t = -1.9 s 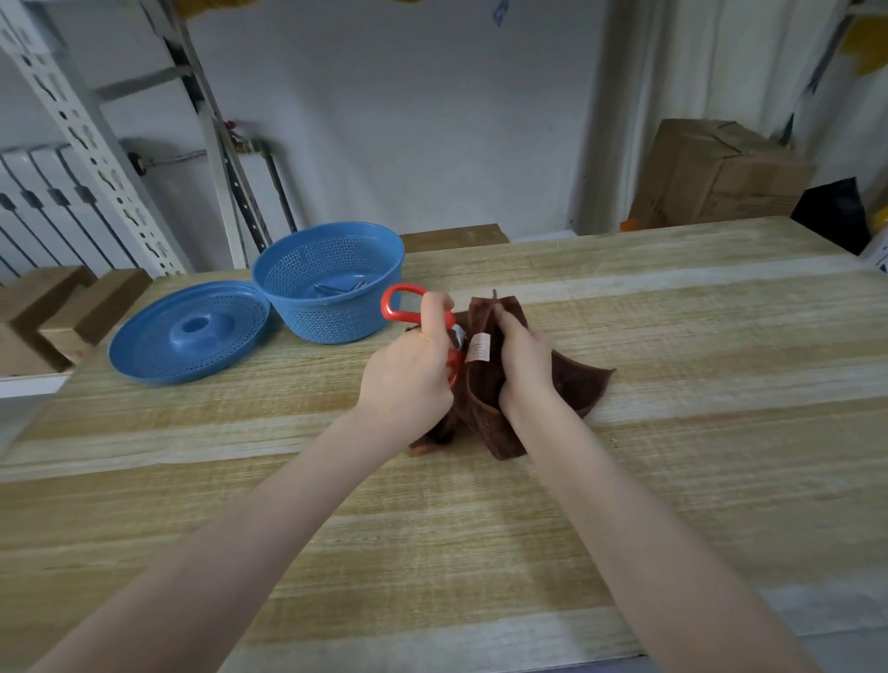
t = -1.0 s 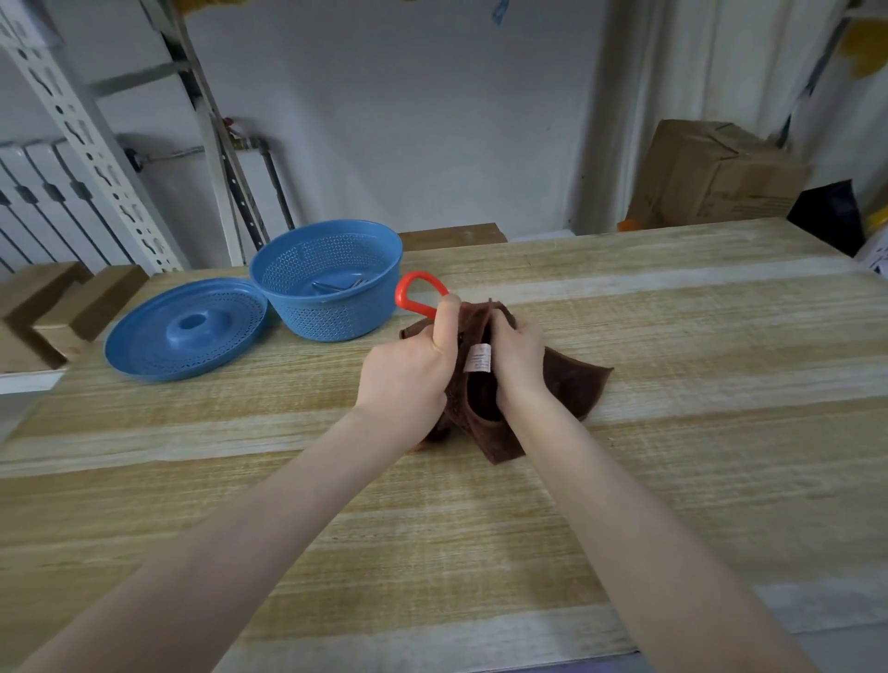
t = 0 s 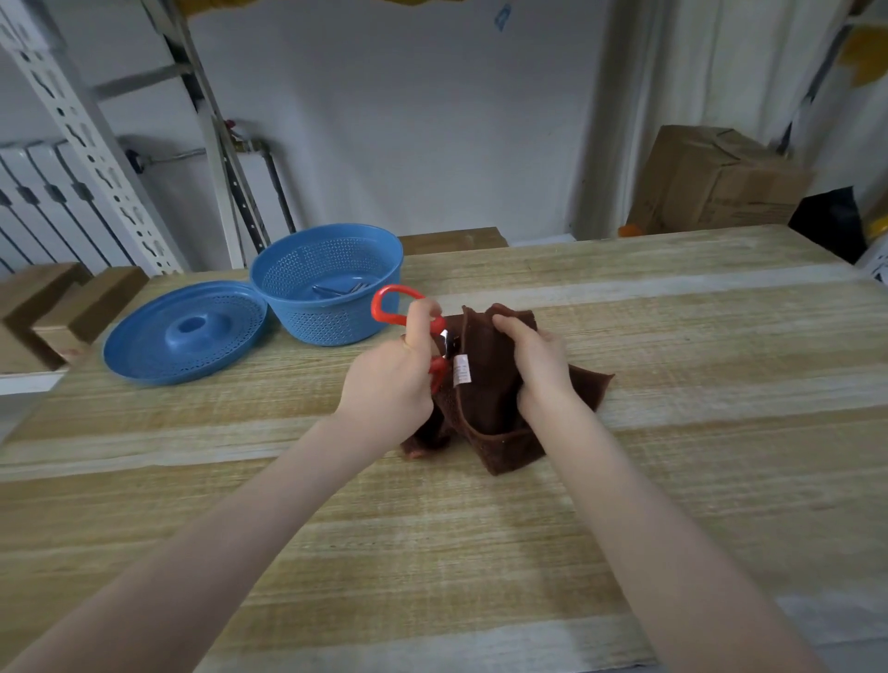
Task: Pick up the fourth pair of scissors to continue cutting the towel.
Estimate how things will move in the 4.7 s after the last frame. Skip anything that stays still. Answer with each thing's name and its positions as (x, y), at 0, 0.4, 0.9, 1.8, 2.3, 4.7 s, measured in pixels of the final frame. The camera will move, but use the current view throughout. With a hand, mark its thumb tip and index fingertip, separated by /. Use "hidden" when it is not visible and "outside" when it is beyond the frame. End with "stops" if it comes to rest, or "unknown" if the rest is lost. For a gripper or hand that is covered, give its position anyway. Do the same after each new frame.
red-handled scissors: (438, 333) (440, 326) (411, 309) (420, 321) (441, 350) (432, 333)
brown towel: (493, 389) (490, 379) (495, 362) (499, 361) (487, 369) (496, 379)
left hand: (418, 370)/(434, 309) (433, 371)/(441, 313) (416, 336)/(402, 298) (421, 350)/(413, 302) (445, 357)/(440, 324) (440, 364)/(430, 287)
right hand: (490, 320)/(487, 324) (485, 315)/(482, 319) (530, 271)/(508, 289) (553, 290)/(534, 295) (445, 321)/(455, 316) (497, 320)/(484, 328)

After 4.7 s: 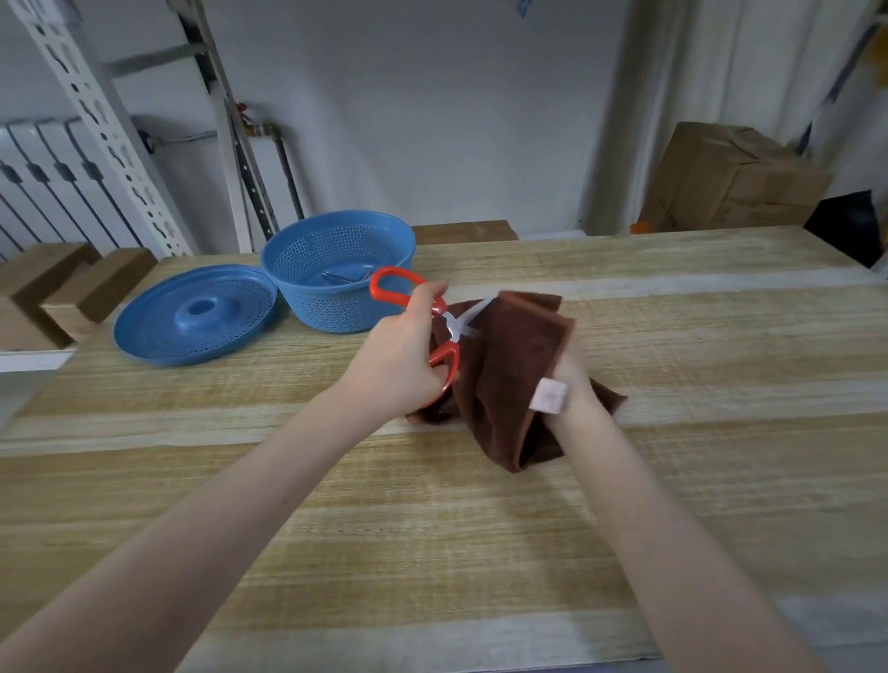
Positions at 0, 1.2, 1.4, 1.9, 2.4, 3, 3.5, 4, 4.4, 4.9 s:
red-handled scissors: (444, 323) (422, 310) (418, 310) (445, 347) (435, 350) (438, 326) (452, 302) (439, 310) (440, 308) (415, 307)
brown towel: (506, 372) (499, 397) (500, 403) (510, 394) (511, 385) (518, 395) (512, 403) (508, 411) (509, 413) (511, 375)
left hand: (451, 354)/(444, 276) (453, 369)/(452, 288) (449, 377)/(445, 294) (435, 394)/(442, 286) (431, 376)/(428, 309) (437, 323)/(454, 353) (412, 347)/(422, 338) (403, 273)/(437, 305) (450, 327)/(451, 334) (421, 328)/(417, 336)
right hand: (510, 313)/(497, 320) (445, 335)/(469, 329) (451, 331)/(470, 332) (445, 322)/(451, 333) (464, 305)/(470, 330) (455, 327)/(451, 297) (470, 313)/(464, 327) (452, 330)/(450, 342) (454, 334)/(450, 336) (544, 277)/(542, 302)

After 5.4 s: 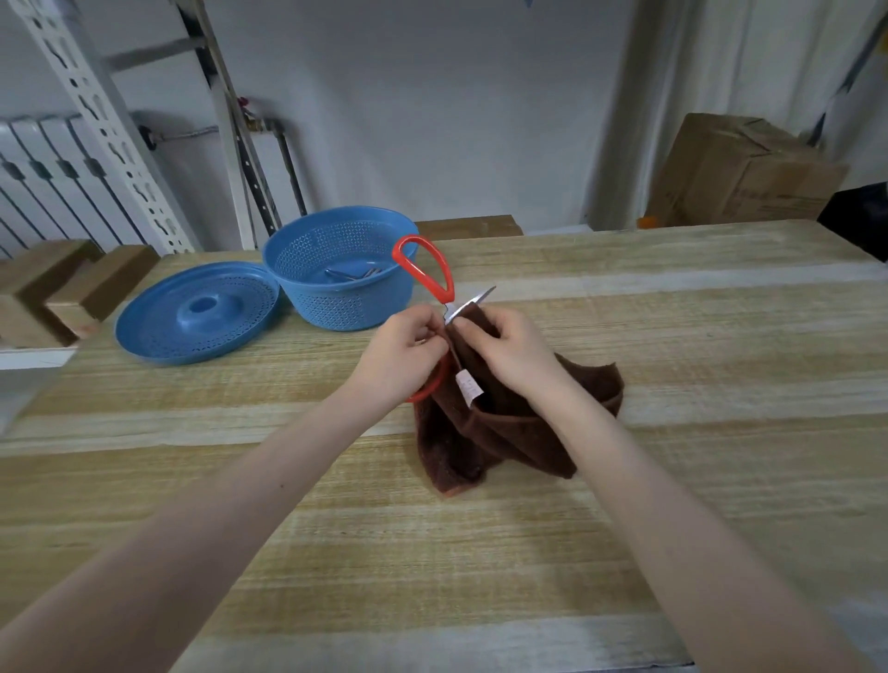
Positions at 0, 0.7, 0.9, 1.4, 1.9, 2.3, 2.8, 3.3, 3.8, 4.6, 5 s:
red-handled scissors: (445, 305) (450, 311) (453, 322) (448, 316) (447, 309) (442, 310) (429, 310) (434, 319) (417, 311) (434, 315) (442, 319)
brown towel: (502, 413) (500, 420) (506, 428) (503, 422) (500, 421) (502, 423) (505, 424) (518, 346) (502, 384) (506, 384) (513, 385)
left hand: (435, 345)/(444, 346) (448, 325)/(446, 341) (450, 336)/(450, 352) (442, 328)/(445, 344) (443, 320)/(443, 340) (437, 321)/(439, 336) (426, 321)/(425, 338) (437, 330)/(435, 346) (431, 347)/(434, 362) (448, 349)/(442, 368) (459, 350)/(454, 362)
right hand: (454, 318)/(451, 333) (459, 328)/(456, 340) (467, 348)/(460, 353) (456, 334)/(455, 347) (453, 329)/(452, 338) (458, 337)/(456, 346) (465, 345)/(460, 352) (590, 205)/(560, 241) (425, 321)/(461, 337) (440, 336)/(474, 335) (460, 343)/(476, 342)

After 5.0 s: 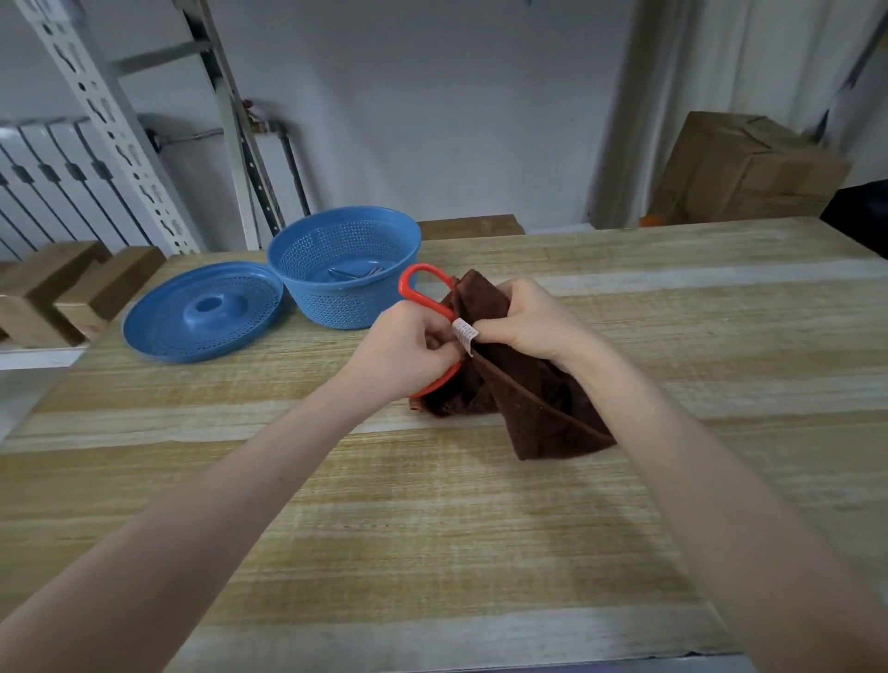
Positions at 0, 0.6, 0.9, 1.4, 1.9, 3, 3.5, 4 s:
red-handled scissors: (444, 315) (443, 315) (443, 318) (453, 336) (438, 315) (436, 303) (441, 308) (440, 329)
brown towel: (513, 380) (510, 381) (511, 381) (527, 369) (509, 389) (512, 386) (516, 384) (527, 360)
left hand: (460, 345)/(456, 358) (459, 343)/(447, 357) (461, 346)/(448, 361) (453, 348)/(449, 363) (457, 345)/(446, 361) (444, 332)/(433, 351) (450, 335)/(445, 347) (442, 337)/(437, 351)
right hand: (461, 338)/(477, 338) (454, 336)/(470, 335) (460, 338)/(471, 338) (490, 319)/(491, 314) (447, 321)/(469, 338) (450, 323)/(471, 332) (462, 327)/(464, 328) (509, 285)/(507, 290)

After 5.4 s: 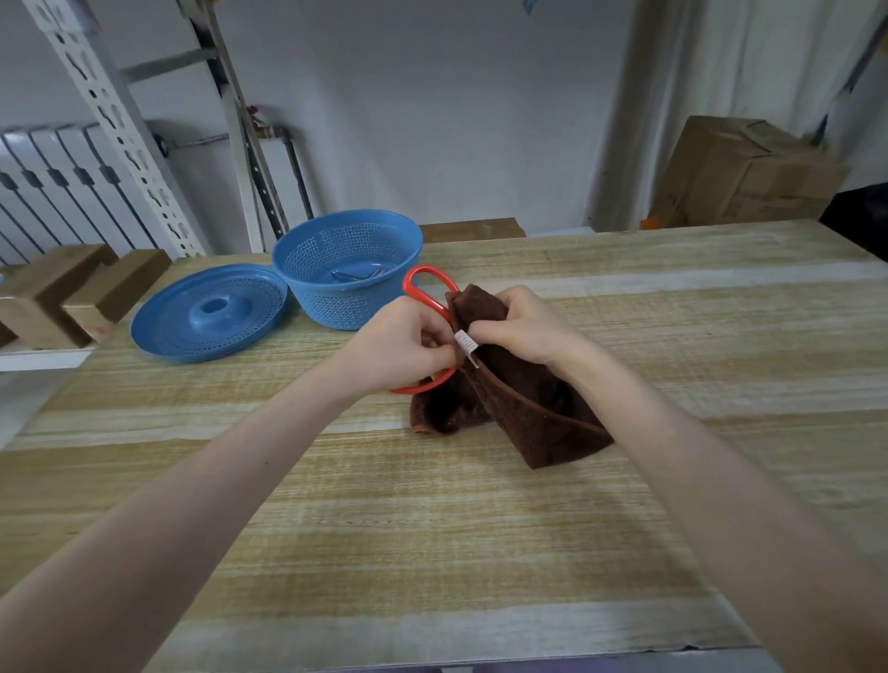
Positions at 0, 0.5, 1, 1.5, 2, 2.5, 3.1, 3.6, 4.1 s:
red-handled scissors: (447, 319) (445, 317) (451, 323) (449, 333) (423, 309) (426, 315) (443, 325) (435, 298) (427, 353)
brown towel: (513, 389) (509, 387) (512, 387) (522, 351) (503, 394) (513, 365) (503, 355) (502, 392) (499, 382)
left hand: (460, 353)/(448, 367) (459, 350)/(446, 367) (459, 352)/(452, 366) (452, 343)/(444, 358) (442, 359)/(432, 369) (442, 357)/(430, 325) (451, 374)/(455, 324) (442, 383)/(444, 361) (452, 386)/(456, 360)
right hand: (464, 338)/(479, 341) (461, 334)/(479, 339) (456, 336)/(468, 336) (512, 261)/(504, 272) (455, 345)/(461, 346) (493, 277)/(487, 294) (498, 245)/(499, 235) (466, 329)/(449, 320) (444, 307)/(469, 278)

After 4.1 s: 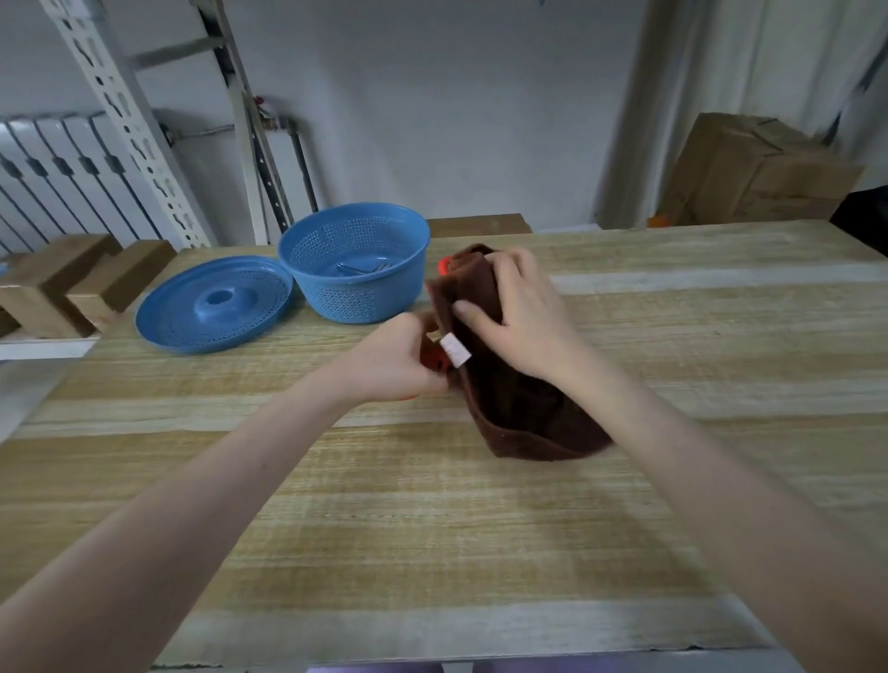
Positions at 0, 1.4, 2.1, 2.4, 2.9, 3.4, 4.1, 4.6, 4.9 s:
red-handled scissors: (437, 347) (453, 286) (448, 318) (458, 319) (433, 278) (452, 336) (443, 320) (445, 342) (448, 323)
brown towel: (508, 377) (512, 376) (521, 363) (516, 387) (507, 389) (522, 378) (537, 361) (522, 392) (533, 372)
left hand: (461, 380)/(466, 355) (471, 382)/(478, 350) (453, 373)/(452, 313) (463, 372)/(465, 307) (457, 367)/(458, 331) (453, 368)/(469, 319) (438, 365)/(459, 302) (452, 371)/(469, 323) (447, 373)/(439, 318)
right hand: (454, 301)/(479, 272) (472, 328)/(470, 323) (542, 288)/(518, 295) (474, 310)/(471, 306) (456, 310)/(456, 275) (478, 318)/(483, 309) (528, 276)/(530, 277) (462, 317)/(484, 320) (508, 288)/(503, 303)

